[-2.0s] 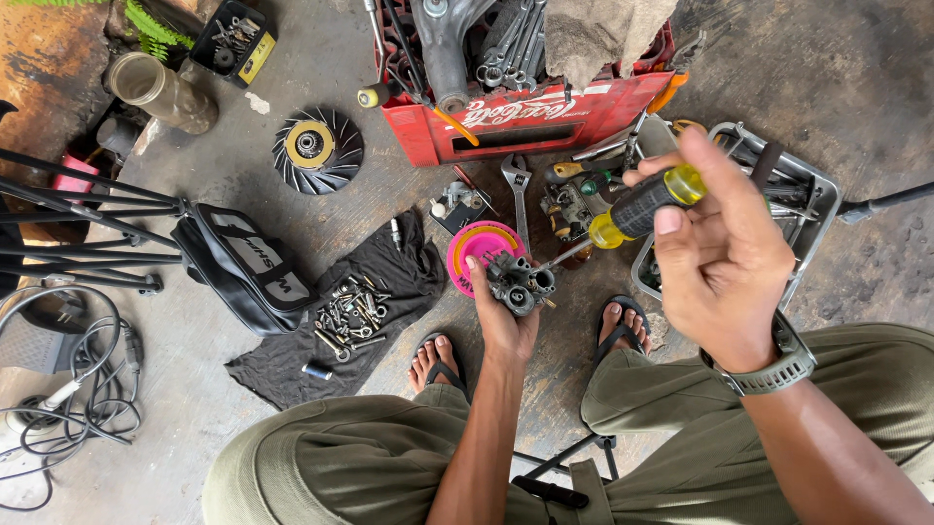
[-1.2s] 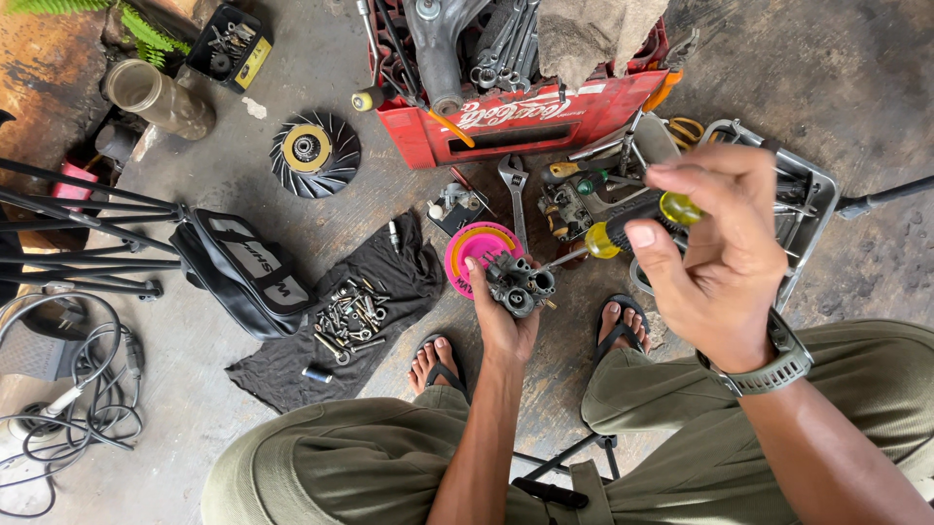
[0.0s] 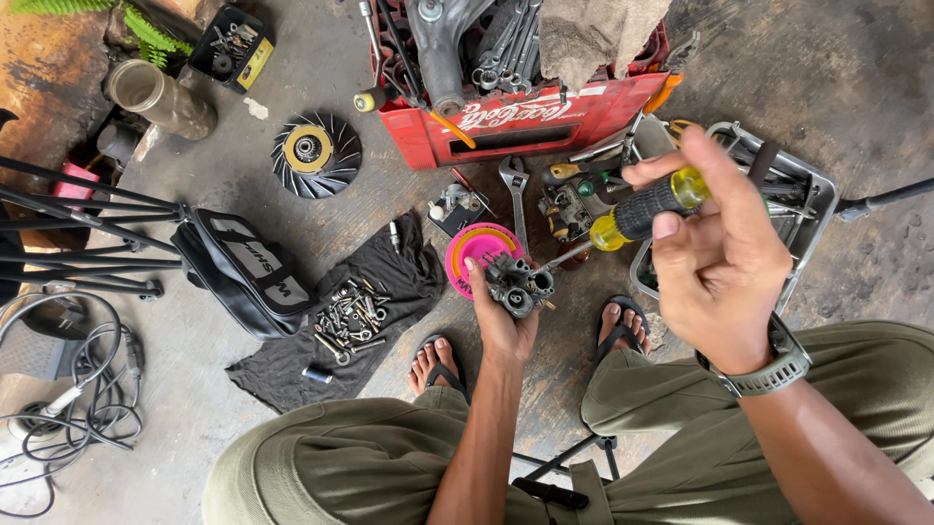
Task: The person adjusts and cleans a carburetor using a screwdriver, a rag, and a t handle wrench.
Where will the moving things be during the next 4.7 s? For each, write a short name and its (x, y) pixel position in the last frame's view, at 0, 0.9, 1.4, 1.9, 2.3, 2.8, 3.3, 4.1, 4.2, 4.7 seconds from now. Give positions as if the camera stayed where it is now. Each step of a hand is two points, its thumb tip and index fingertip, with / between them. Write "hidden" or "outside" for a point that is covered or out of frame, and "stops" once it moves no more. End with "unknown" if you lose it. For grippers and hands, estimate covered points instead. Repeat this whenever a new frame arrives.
grey metal carburetor: (517, 284) (516, 284) (516, 285) (516, 283) (477, 277) (463, 277) (466, 275) (480, 277) (482, 278) (504, 290)
yellow and black screwdriver: hidden hidden hidden hidden (691, 166) (645, 147) (645, 168) (601, 195) stops
left hand: (465, 265)/(512, 256) (464, 264)/(511, 255) (463, 266)/(513, 258) (463, 264)/(508, 253) (421, 268)/(470, 251) (406, 271)/(445, 251) (405, 264)/(453, 249) (418, 261)/(466, 246) (418, 259)/(467, 244) (447, 271)/(491, 260)
right hand: (664, 215)/(694, 136) (660, 216)/(703, 138) (670, 208)/(676, 149) (645, 216)/(676, 148) (746, 148)/(803, 99) (683, 129)/(720, 103) (647, 168)/(664, 149) (599, 215)/(610, 185) (616, 212)/(615, 182) (569, 240)/(579, 267)

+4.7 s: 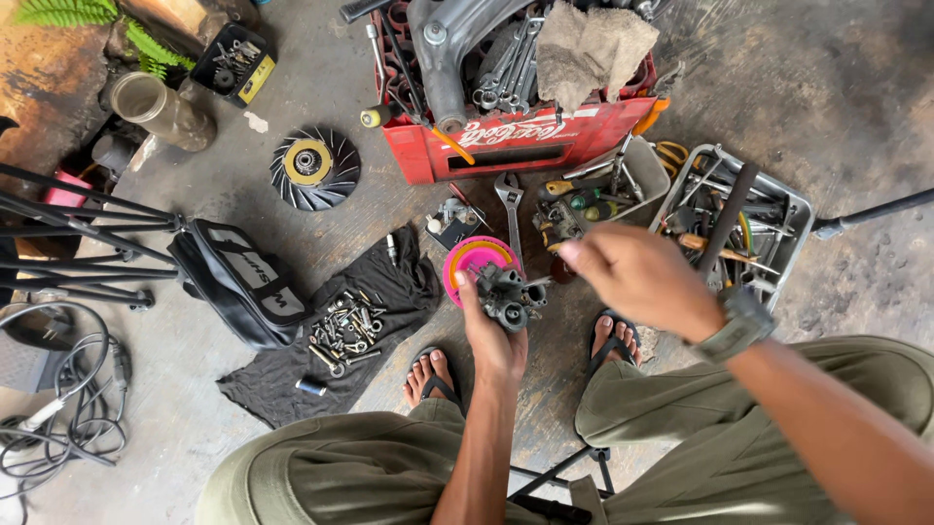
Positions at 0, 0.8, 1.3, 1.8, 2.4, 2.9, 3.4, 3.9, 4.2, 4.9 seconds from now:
grey metal carburetor: (508, 296) (507, 293) (506, 293) (502, 290) (508, 288) (511, 287) (510, 287) (510, 286) (507, 285) (405, 301)
thin metal carburetor jet: hidden hidden hidden hidden (532, 273) (533, 273) (534, 272) (542, 266) (541, 266) (505, 261)
left hand: (453, 276)/(495, 267) (462, 269)/(485, 268) (464, 268)/(482, 267) (458, 265)/(478, 268) (465, 265)/(484, 265) (466, 263)/(486, 270) (465, 262)/(487, 266) (464, 262)/(485, 267) (460, 266)/(484, 263) (346, 311)/(384, 285)
right hand: (573, 246)/(582, 273) (538, 277)/(559, 290) (539, 273)/(561, 287) (533, 281)/(550, 282) (544, 274)/(554, 274) (544, 277)/(558, 280) (544, 274)/(561, 276) (551, 272)/(553, 264) (553, 272)/(548, 266) (520, 262)/(520, 252)

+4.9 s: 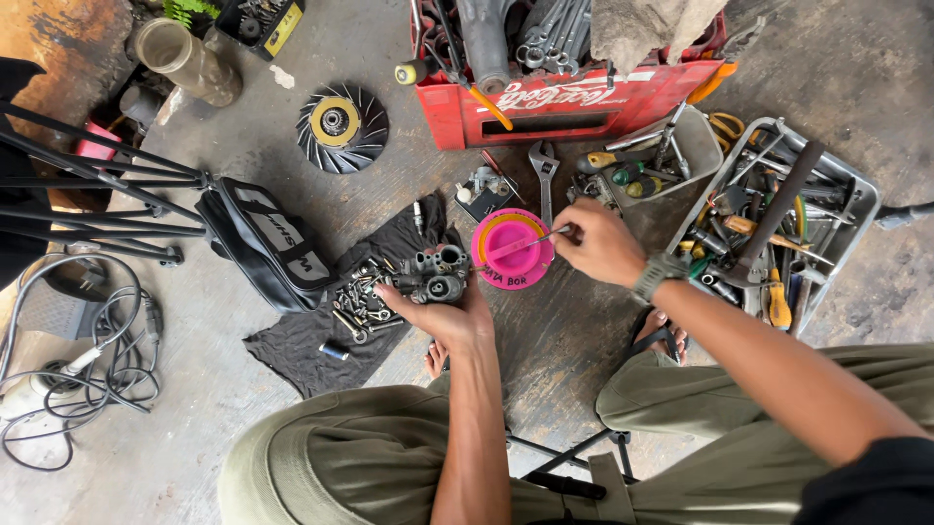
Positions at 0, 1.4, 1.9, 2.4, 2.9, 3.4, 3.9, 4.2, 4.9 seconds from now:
grey metal carburetor: (435, 274) (479, 265) (514, 251) (513, 253) (497, 254) (498, 258) (502, 255) (510, 254) (511, 248)
dirty beige rag: (651, 25) (651, 25) (651, 25) (651, 25) (651, 25) (651, 25) (651, 25) (651, 25) (826, 74)
left hand: (374, 282)/(413, 256) (415, 260)/(463, 227) (463, 243)/(490, 219) (466, 243)/(484, 230) (440, 243)/(464, 225) (440, 241)/(467, 227) (449, 237)/(477, 223) (461, 242)/(494, 221) (460, 238)/(483, 214)
right hand: (556, 239)/(556, 228) (684, 126)/(669, 122) (566, 241)/(567, 252) (551, 267)/(572, 277) (623, 198)/(646, 169) (626, 196)/(641, 179) (626, 189)/(639, 173) (608, 50)/(642, 41) (835, 26)/(864, 20)

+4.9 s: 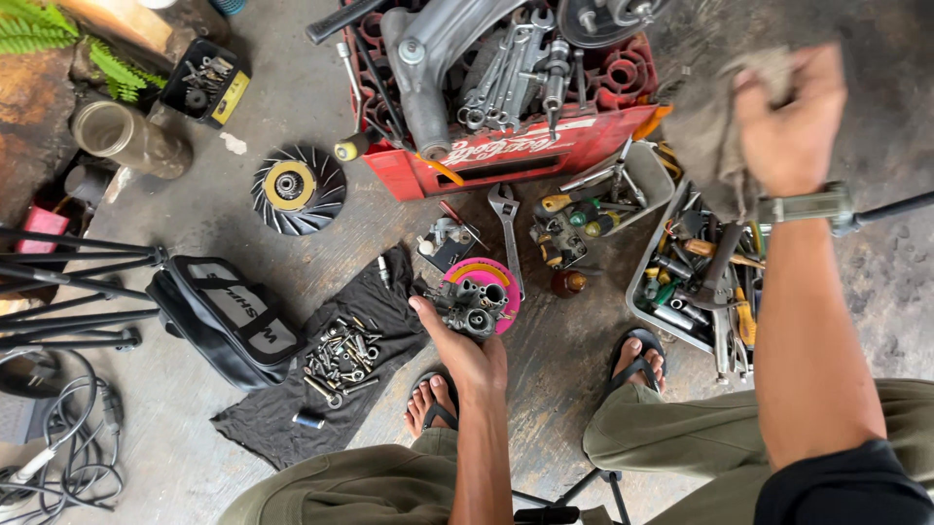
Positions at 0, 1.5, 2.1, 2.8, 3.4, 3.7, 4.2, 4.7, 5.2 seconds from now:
grey metal carburetor: (470, 308) (475, 280) (438, 296) (438, 296) (400, 281) (379, 251) (384, 249) (386, 252) (394, 247)
dirty beige rag: (747, 117) (653, 187) stops
chunky steel socket tool: (556, 80) (556, 76) (529, 72) (473, 63) (372, 83) (370, 83) (376, 95) (384, 116) (381, 113)
left hand: (415, 306)/(439, 273) (420, 272)/(457, 252) (382, 303)/(413, 264) (379, 305)/(405, 267) (340, 301)/(369, 248) (313, 265)/(354, 224) (321, 260)/(362, 221) (326, 266)/(368, 226) (328, 256)/(374, 218)
right hand: (749, 71)/(773, 66) (547, 115)/(562, 85) (525, 96)/(538, 93) (493, 58)/(500, 45) (357, 59)/(379, 58) (362, 80)/(374, 62) (363, 85)/(384, 70) (387, 101)/(393, 83) (453, 129)/(442, 120)

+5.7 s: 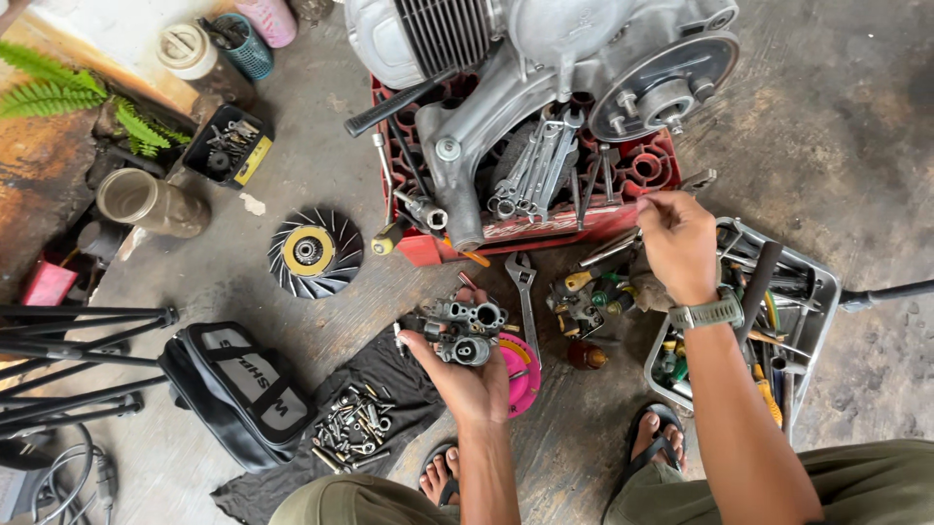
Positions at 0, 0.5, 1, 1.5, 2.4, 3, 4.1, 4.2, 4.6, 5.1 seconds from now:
grey metal carburetor: (461, 330) (463, 331) (470, 341) (517, 422) (582, 486) outside outside outside outside outside
T-handle wrench: (607, 172) (607, 172) (610, 172) (731, 337) (752, 440) (708, 455) (583, 484) (581, 480) (593, 494) (592, 470)
left hand: (400, 334)/(448, 300) (402, 334)/(450, 303) (409, 343)/(456, 307) (451, 418)/(506, 381) (520, 478)/(562, 434) outside/(635, 470) outside/(569, 465) outside/(567, 466) outside/(574, 464) outside/(612, 466)
right hand: (646, 204)/(641, 202) (573, 216)/(584, 217) (617, 202)/(620, 198) (803, 321)/(802, 362) (781, 405)/(744, 385) (712, 405)/(670, 394) outside/(653, 513) (660, 520)/(647, 501) (669, 474)/(669, 483) (647, 510)/(622, 496)

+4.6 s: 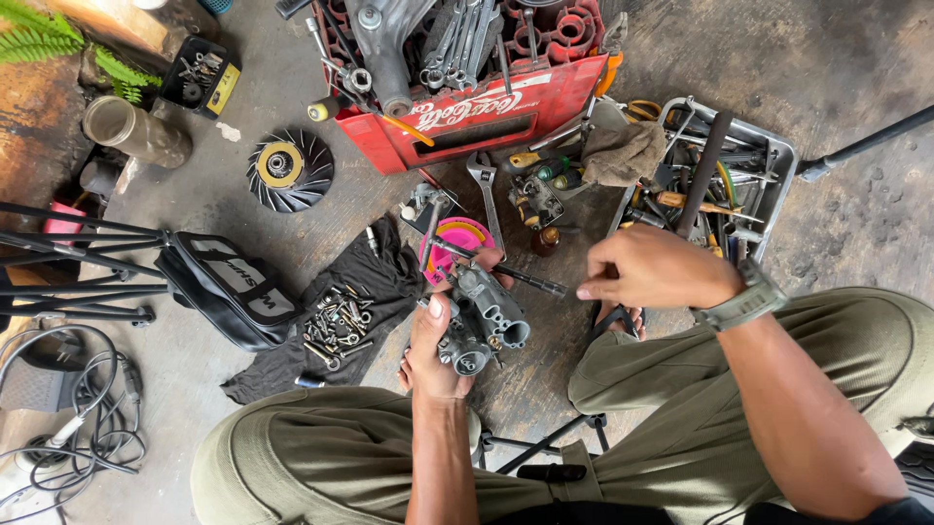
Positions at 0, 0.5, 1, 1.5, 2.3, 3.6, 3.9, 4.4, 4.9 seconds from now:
grey metal carburetor: (479, 318) (503, 317) (501, 295) (488, 282) (491, 279) (512, 286) stops
T-handle wrench: (487, 264) (496, 258) (618, 181) (591, 232) (574, 235) (591, 241) (584, 238) (571, 258) (568, 254)
left hand: (436, 300)/(484, 259) (481, 296)/(518, 261) (451, 265)/(494, 247) (435, 267)/(487, 253) (444, 269)/(473, 247) (464, 263)/(500, 253) (462, 263)/(501, 252) (467, 263)/(509, 252) (467, 262)/(509, 251)
right hand: (584, 284)/(588, 294) (549, 292)/(532, 290) (580, 236)/(583, 219) (551, 277)/(560, 252) (549, 251)/(545, 242) (657, 226)/(578, 223) (568, 260)/(569, 238) (565, 248)/(540, 262) (554, 262)/(552, 263)

